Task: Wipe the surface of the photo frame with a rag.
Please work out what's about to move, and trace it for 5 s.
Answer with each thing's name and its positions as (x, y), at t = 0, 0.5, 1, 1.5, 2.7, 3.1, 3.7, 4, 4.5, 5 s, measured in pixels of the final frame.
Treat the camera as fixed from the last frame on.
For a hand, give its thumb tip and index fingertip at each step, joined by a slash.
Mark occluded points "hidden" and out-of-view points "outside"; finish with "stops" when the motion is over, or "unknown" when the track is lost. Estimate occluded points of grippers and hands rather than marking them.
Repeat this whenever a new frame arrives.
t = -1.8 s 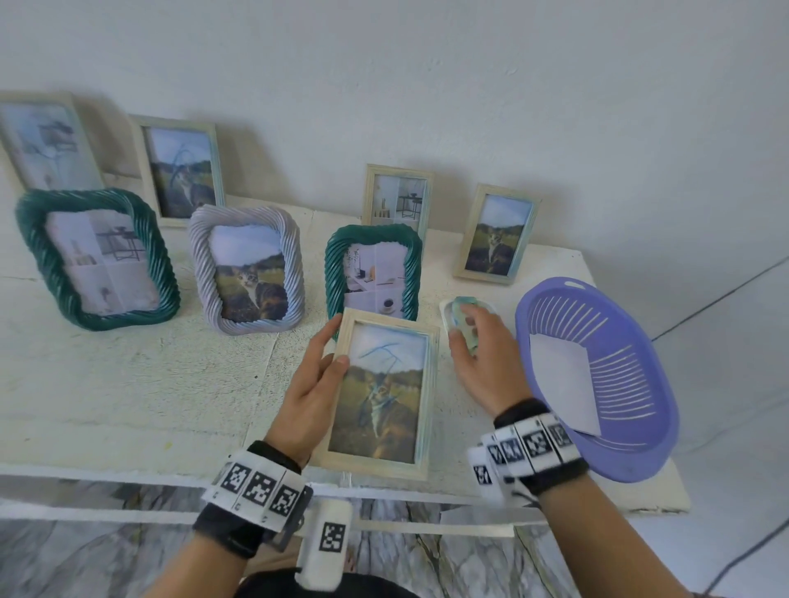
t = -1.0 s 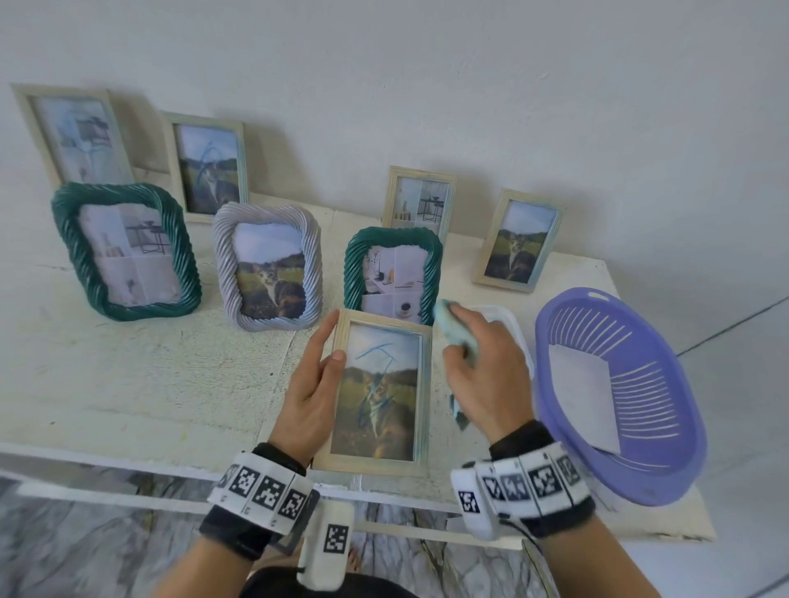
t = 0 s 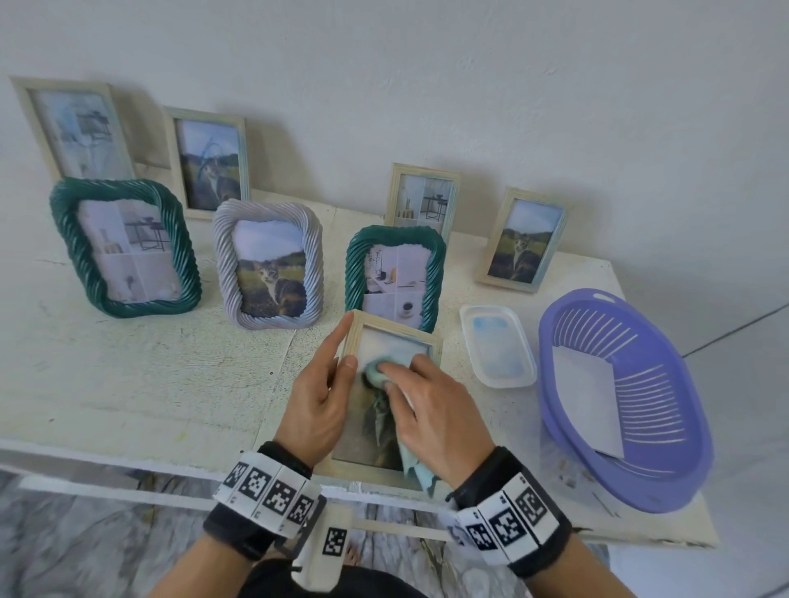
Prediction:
wooden photo frame: (381, 399) (388, 395) (391, 395) (381, 395) (378, 398) (381, 393) (365, 395) (374, 397) (386, 395) (392, 384)
light green rag: (397, 413) (414, 395) (400, 394) (421, 397) (415, 396) (421, 397) (403, 442) (402, 435) (411, 434) (414, 405)
left hand: (350, 356)/(346, 312) (358, 352)/(353, 307) (357, 351)/(358, 307) (343, 355)/(342, 311) (346, 355)/(342, 310) (344, 350)/(341, 308) (327, 356)/(325, 313) (335, 354)/(333, 312) (348, 353)/(345, 311) (349, 344)/(346, 303)
right hand: (385, 381)/(375, 369) (407, 355)/(399, 349) (384, 364)/(376, 356) (406, 367)/(394, 360) (399, 360)/(391, 355) (408, 365)/(401, 360) (390, 419)/(381, 416) (384, 403)/(374, 402) (395, 403)/(386, 402) (402, 374)/(398, 375)

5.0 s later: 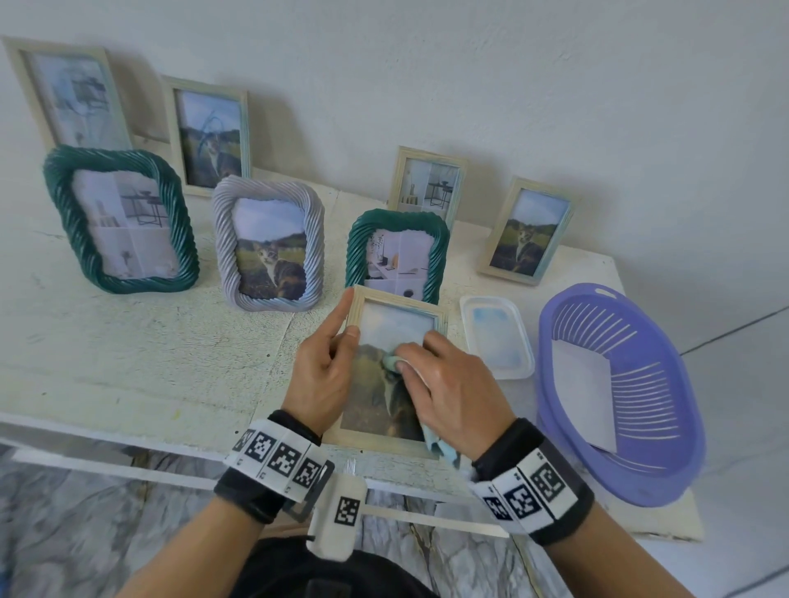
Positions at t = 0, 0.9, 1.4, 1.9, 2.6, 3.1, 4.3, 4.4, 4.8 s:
wooden photo frame: (390, 371) (376, 370) (381, 374) (381, 367) (382, 370) (378, 369) (340, 355) (338, 358) (356, 350)
light green rag: (412, 392) (374, 417) (366, 426) (380, 388) (420, 357) (378, 369) (493, 311) (494, 311) (493, 332)
left hand: (348, 329)/(346, 287) (336, 329)/(334, 288) (340, 335)/(339, 294) (342, 322)/(337, 281) (339, 325)/(338, 283) (340, 320)/(339, 274) (295, 317)/(291, 272) (293, 319)/(290, 275) (307, 303)/(308, 277)
right hand: (401, 361)/(397, 362) (371, 403)/(362, 402) (362, 419)/(355, 419) (359, 364)/(350, 357) (416, 334)/(422, 337) (354, 322)/(362, 319) (476, 338)/(486, 326) (477, 341)/(488, 325) (429, 347)/(405, 339)

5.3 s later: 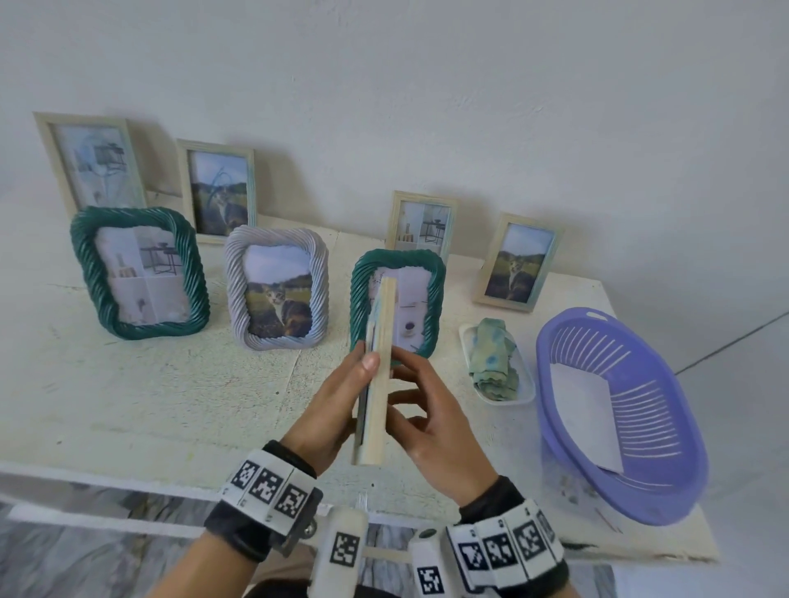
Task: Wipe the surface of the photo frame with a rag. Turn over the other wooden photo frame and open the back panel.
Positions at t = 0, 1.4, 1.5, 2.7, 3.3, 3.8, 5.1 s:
wooden photo frame: (376, 370) (303, 104) (307, 94) (322, 214) stops
wooden photo frame with scribbled glass: (218, 191) (218, 191) (218, 191) (218, 191) (218, 191) (206, 137) (385, 430)
cat photo print: (218, 192) (218, 192) (218, 192) (218, 192) (218, 192) (208, 141) (381, 417)
left hand: (382, 353)/(382, 342) (269, 1)/(304, 72) (278, 6)/(309, 68) (310, 167)/(313, 195) (199, 139)/(206, 132) (176, 92)/(180, 94) (412, 451)/(366, 336)
right hand: (375, 401)/(380, 348) (371, 72)/(368, 46) (370, 61)/(366, 23) (356, 171)/(355, 171) (253, 147)/(260, 140) (251, 110)/(261, 112) (431, 365)/(389, 361)

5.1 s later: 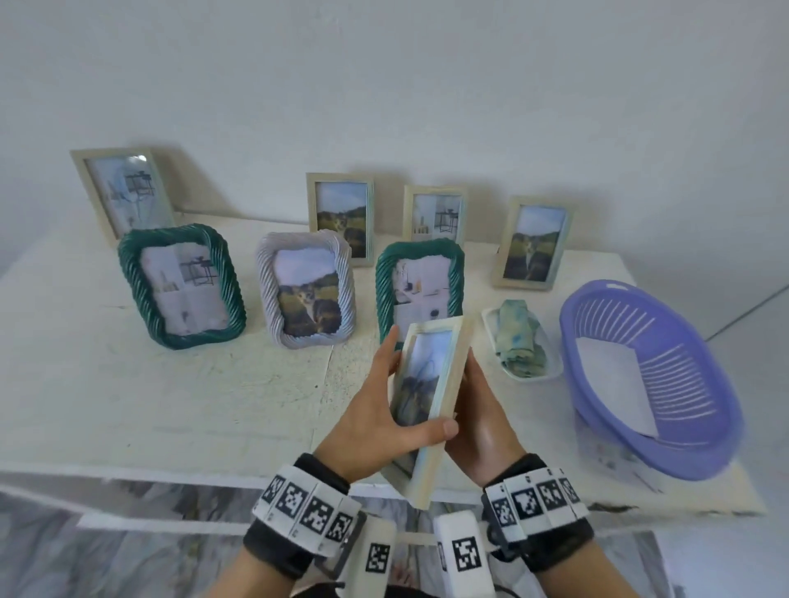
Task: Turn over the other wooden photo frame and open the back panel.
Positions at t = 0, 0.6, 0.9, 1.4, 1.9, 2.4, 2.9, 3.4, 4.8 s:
wooden photo frame with scribbled glass: (425, 407) (386, 418) (384, 431) stops
brown back panel with stand: hidden (385, 417) (382, 428) (382, 428) (382, 428) (382, 428) (382, 428) (382, 428) (461, 436)
cat photo print: (419, 397) hidden hidden hidden hidden hidden hidden hidden (385, 430)
left hand: (454, 422)/(397, 323) (345, 413)/(345, 397) (359, 425)/(347, 414) (356, 408)/(341, 419) (357, 413)/(343, 406) (357, 414)/(343, 409) (355, 413)/(343, 407) (355, 412)/(343, 407) (346, 412)/(343, 409)
right hand: (461, 345)/(420, 346) (421, 418)/(410, 405) (405, 430)/(405, 424) (422, 438)/(416, 415) (384, 375)/(410, 368) (414, 368)/(417, 374) (367, 468)/(386, 468) (368, 490)/(379, 489) (423, 447)/(437, 425)

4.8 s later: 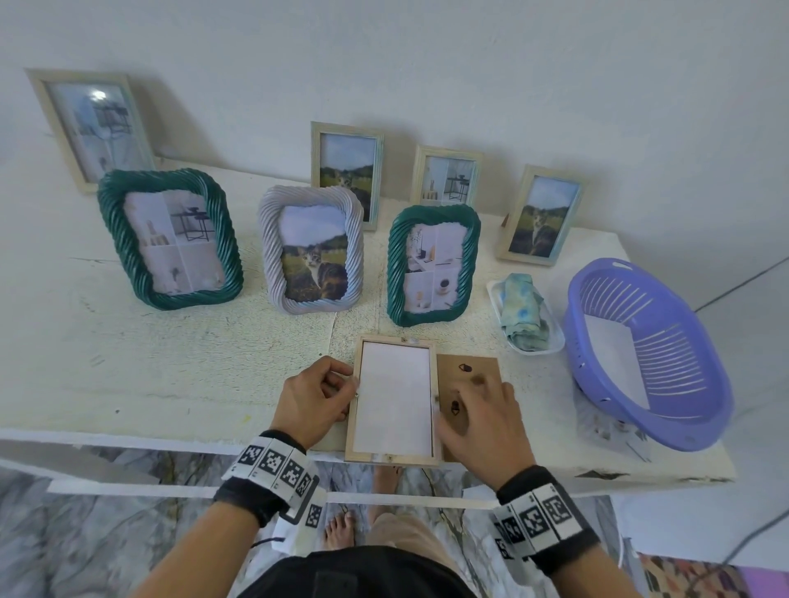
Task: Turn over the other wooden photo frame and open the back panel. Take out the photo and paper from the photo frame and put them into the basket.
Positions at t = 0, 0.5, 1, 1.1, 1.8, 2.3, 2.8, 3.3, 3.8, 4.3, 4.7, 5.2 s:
cat photo print: (394, 399) (390, 398) (398, 378) (405, 373) (425, 379) (538, 434) (620, 482) (614, 427) stops
white paper sheet: (616, 358) (616, 358) (616, 358) (616, 358) (616, 358) (616, 358) (616, 358) (616, 358) (616, 358) (616, 358) (608, 361) (673, 296)
left hand: (354, 380)/(351, 377) (354, 380)/(350, 377) (353, 375)/(351, 373) (358, 367)/(354, 363) (413, 355)/(437, 367) (521, 375)/(517, 339) (614, 393)/(609, 370) (610, 393)/(608, 368) (631, 410)/(612, 380) (626, 404)/(607, 380) (626, 404)/(609, 379) (583, 319)/(579, 291)
right hand: (434, 417)/(446, 395) (359, 445)/(390, 354) (372, 415)/(403, 337) (375, 413)/(411, 331) (452, 383)/(451, 357) (582, 470)/(571, 466) (669, 521)/(667, 500) (653, 436)/(656, 442) (783, 403)/(786, 416) (601, 346)/(602, 318) (603, 330)/(600, 294) (702, 246)/(681, 235)

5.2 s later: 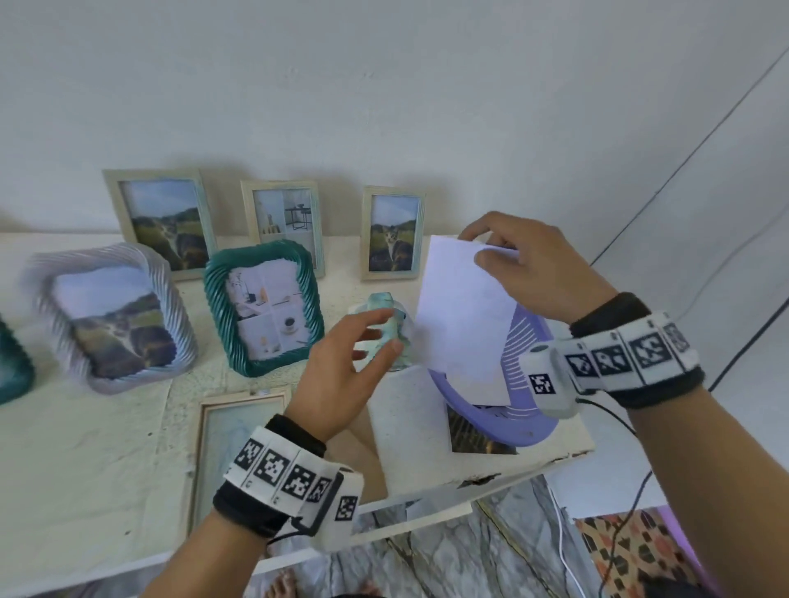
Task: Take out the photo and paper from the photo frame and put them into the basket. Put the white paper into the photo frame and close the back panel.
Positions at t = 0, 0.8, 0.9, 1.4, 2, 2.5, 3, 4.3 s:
brown back panel with stand: (354, 450) (354, 450) (354, 450) (354, 450) (324, 438) (230, 467) stops
white paper sheet: (464, 306) (260, 460) (256, 458) (234, 468) (236, 467) hidden hidden hidden
left hand: (396, 343)/(394, 314) (176, 464)/(174, 442) (182, 471)/(179, 445) (188, 478)/(186, 449) (181, 483)/(186, 449) (173, 487)/(185, 450) (174, 486)/(186, 451) (176, 481)/(206, 468)
right hand: (484, 253)/(464, 244) (298, 444)/(291, 434) (292, 441)/(285, 433) (272, 441)/(284, 426) (320, 450)/(340, 426) (219, 478)/(249, 441) (292, 466)/(279, 449) (268, 443)/(279, 425)

